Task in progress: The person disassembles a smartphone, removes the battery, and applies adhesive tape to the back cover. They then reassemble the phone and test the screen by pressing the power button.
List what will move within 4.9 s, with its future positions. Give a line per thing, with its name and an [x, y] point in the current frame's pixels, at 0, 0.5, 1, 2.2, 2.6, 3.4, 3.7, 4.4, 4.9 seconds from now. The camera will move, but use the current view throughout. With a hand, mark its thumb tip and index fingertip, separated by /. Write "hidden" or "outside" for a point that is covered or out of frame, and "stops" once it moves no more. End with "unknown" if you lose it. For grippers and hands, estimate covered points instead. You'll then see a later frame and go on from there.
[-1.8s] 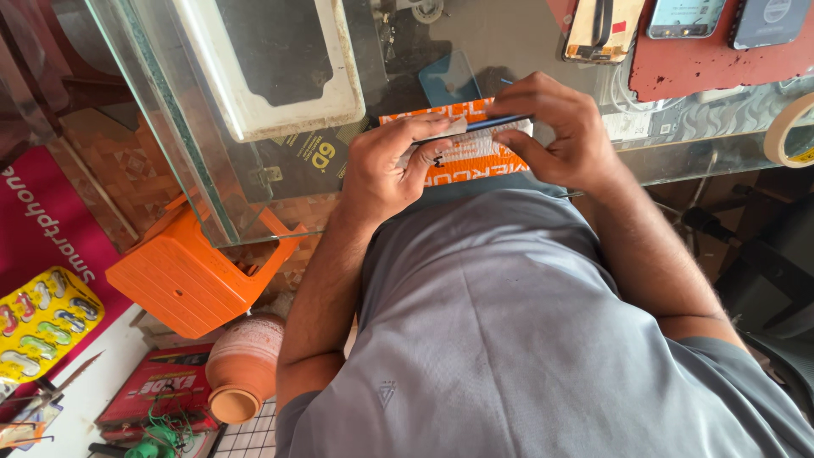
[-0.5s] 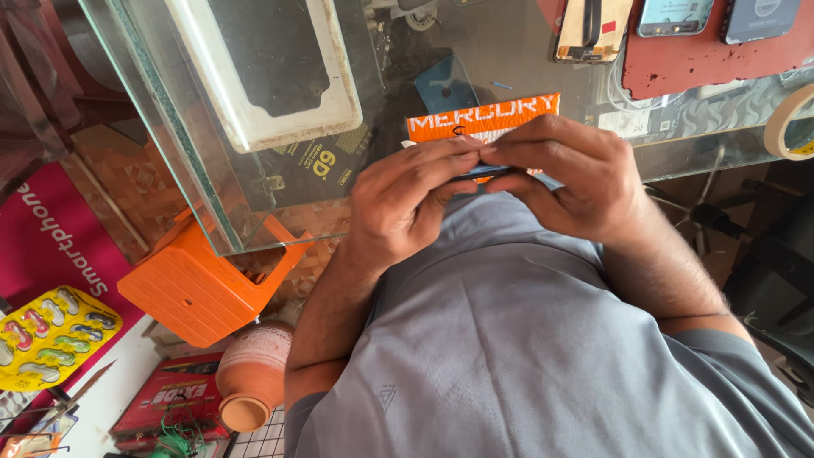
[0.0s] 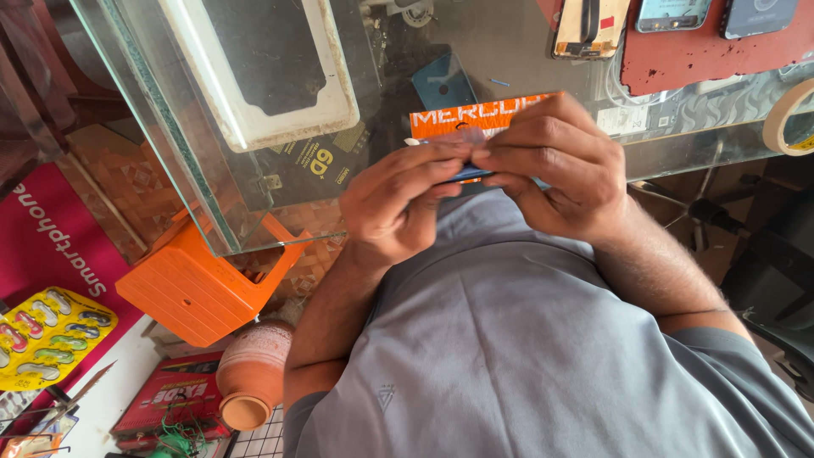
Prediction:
blue smartphone: [468, 176] [447, 176] [454, 186] [460, 188] [437, 181] [454, 185] [435, 177] [453, 173] [446, 162]
small piece of masking tape: [460, 140] [447, 162] [459, 172] [467, 173] [484, 182] [487, 198] [547, 237] [515, 169] [517, 168]
left hand: [446, 180]/[442, 163] [396, 205]/[391, 170] [436, 195]/[425, 189] [414, 217]/[412, 183] [443, 195]/[439, 165] [447, 176]/[447, 146] [420, 159]/[435, 131] [455, 163]/[449, 128] [448, 156]/[444, 131]
right hand: [481, 176]/[493, 151] [480, 173]/[483, 161] [486, 183]/[479, 170] [491, 183]/[500, 162] [466, 211]/[477, 141] [495, 177]/[504, 181] [553, 231]/[563, 231] [502, 181]/[517, 174] [506, 188]/[516, 156]

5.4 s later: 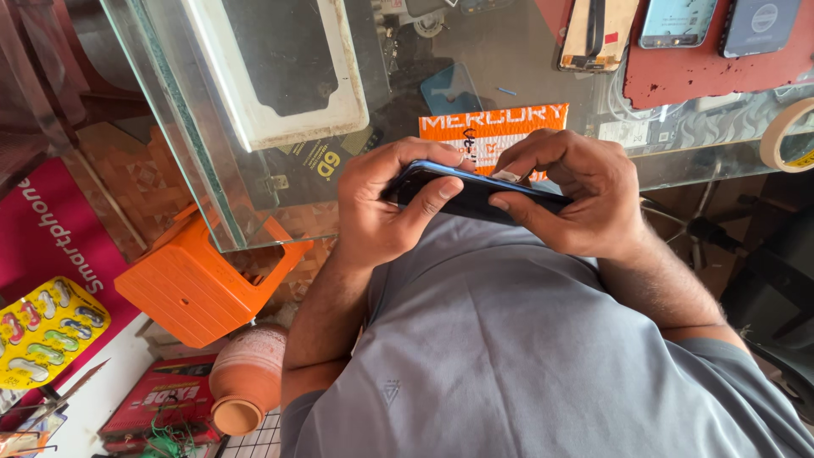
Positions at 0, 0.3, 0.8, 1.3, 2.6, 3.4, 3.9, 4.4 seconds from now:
blue smartphone: [477, 195] [473, 196] [445, 181] [449, 179] [455, 170] [456, 170] [457, 172] [457, 177]
small piece of masking tape: [505, 177] [493, 182] [509, 172] [565, 163] [584, 148] stops
left hand: [454, 181]/[447, 161] [454, 181]/[449, 171] [329, 178]/[469, 148] [333, 157]/[471, 134] [348, 137]/[483, 132] stops
right hand: [502, 201]/[514, 169] [496, 203]/[511, 184] [489, 191]/[514, 167] [595, 161]/[591, 145] [614, 137]/[607, 135] [614, 133]/[605, 130] stops

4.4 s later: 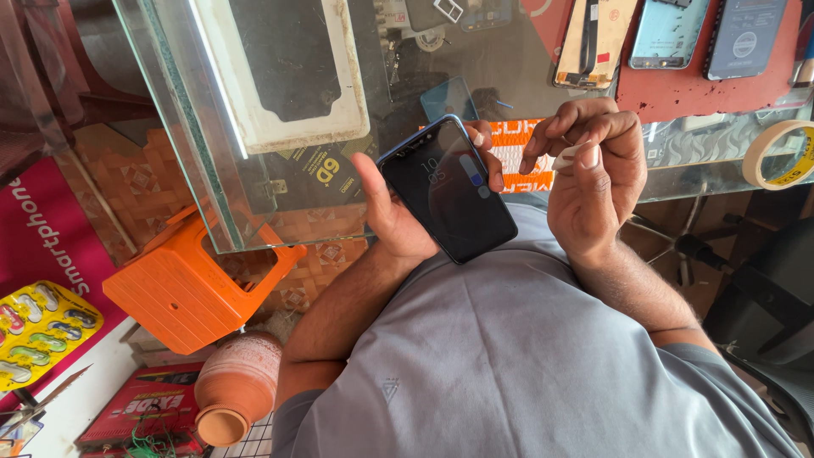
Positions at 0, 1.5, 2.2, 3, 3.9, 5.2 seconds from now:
small piece of masking tape: [566, 158] [561, 160] [561, 158] [561, 156] [565, 152] [521, 128]
left hand: [343, 154]/[477, 146] [348, 163]/[475, 155] [352, 153]/[473, 151] [354, 156]/[470, 157] [354, 153]/[471, 145] [365, 143]/[479, 146]
right hand: [591, 147]/[581, 147] [584, 149]/[577, 143] [586, 144]/[577, 144] [586, 143]/[578, 143] [589, 140]/[583, 138] [529, 123]/[532, 124]

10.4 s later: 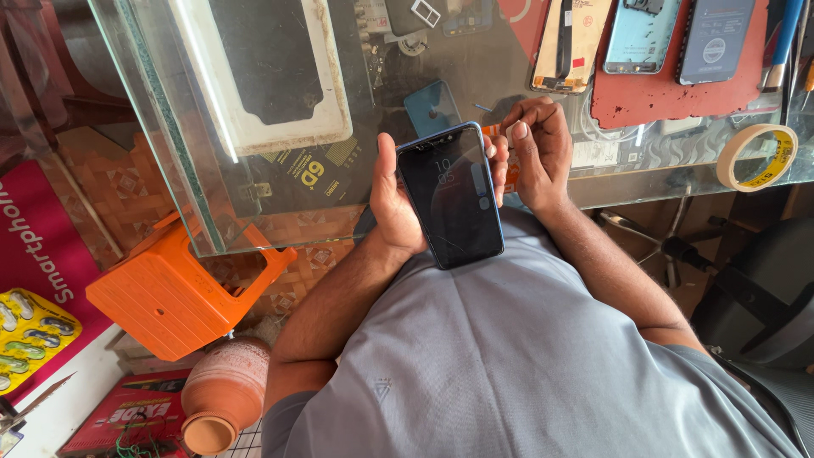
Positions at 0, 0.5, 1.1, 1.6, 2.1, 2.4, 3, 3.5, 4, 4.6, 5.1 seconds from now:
blue smartphone: [450, 196] [447, 196] [450, 198] [472, 192] [486, 190] [446, 196] [419, 204] [434, 197] [407, 231] [405, 203] [412, 203]
small piece of masking tape: [511, 132] [509, 131] [512, 135] hidden hidden hidden hidden hidden [483, 84] [482, 130] [434, 177]
SIM card tray: [425, 13] [425, 13] [425, 13] [425, 13] [425, 13] [425, 13] hidden hidden [498, 72] [471, 141] [437, 177]
left hand: [372, 133]/[486, 145] [369, 132]/[481, 154] [374, 133]/[485, 156] [404, 111]/[506, 149] [425, 104]/[529, 152] [384, 146]/[468, 156] [428, 197]/[435, 157] [446, 193]/[461, 158] [415, 215]/[418, 194] [400, 208]/[393, 190] [416, 218]/[397, 216]
right hand: [521, 125]/[521, 126] [519, 125]/[519, 126] [521, 128]/[522, 129] [507, 114]/[505, 114] [523, 122]/[526, 121] [505, 109]/[504, 103] [423, 54]/[424, 7] [441, 44]/[454, 24] [489, 112]/[494, 78] [475, 154]/[497, 123] [456, 186]/[455, 175]

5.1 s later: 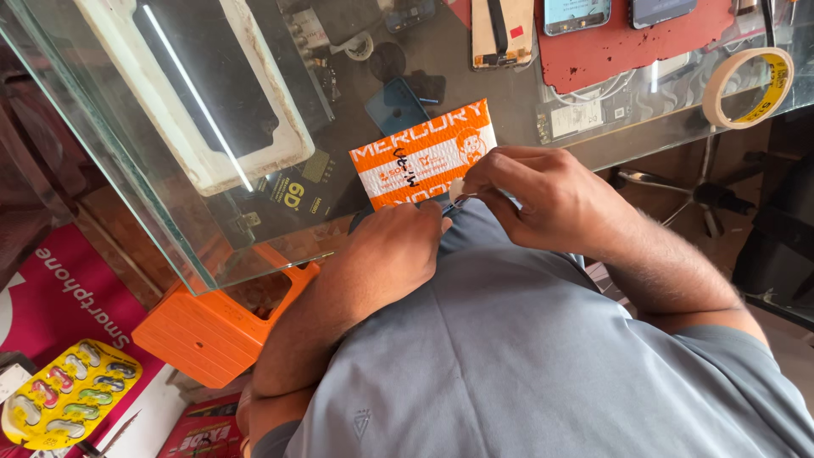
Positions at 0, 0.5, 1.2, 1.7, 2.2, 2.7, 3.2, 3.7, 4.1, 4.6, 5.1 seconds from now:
blue smartphone: [439, 214] [432, 206] [447, 216] [456, 221] [397, 198] [356, 125] [388, 112] [476, 127] [515, 130] [588, 114] [618, 87]
orange Mercury packet: [424, 159] [424, 159] [424, 159] [424, 159] [424, 159] [379, 85] [388, 46] outside stops
small piece of masking tape: [457, 190] [441, 202] [457, 182] [459, 212] [584, 116] outside outside outside outside outside outside
left hand: [446, 230]/[426, 231] [430, 237]/[432, 237] [448, 228]/[430, 234] [447, 228]/[432, 238] [397, 186]/[397, 167] [340, 106]/[339, 89] [369, 88]/[371, 66] [477, 111]/[474, 86] [518, 112]/[508, 82] [585, 132]/[589, 92] [601, 119]/[638, 67]
right hand: [483, 193]/[480, 184] [477, 233]/[453, 208] [472, 211]/[470, 177] [478, 213]/[472, 207] [584, 127]/[596, 115] [781, 6]/outside outside outside outside [773, 19]/outside [774, 14]/outside

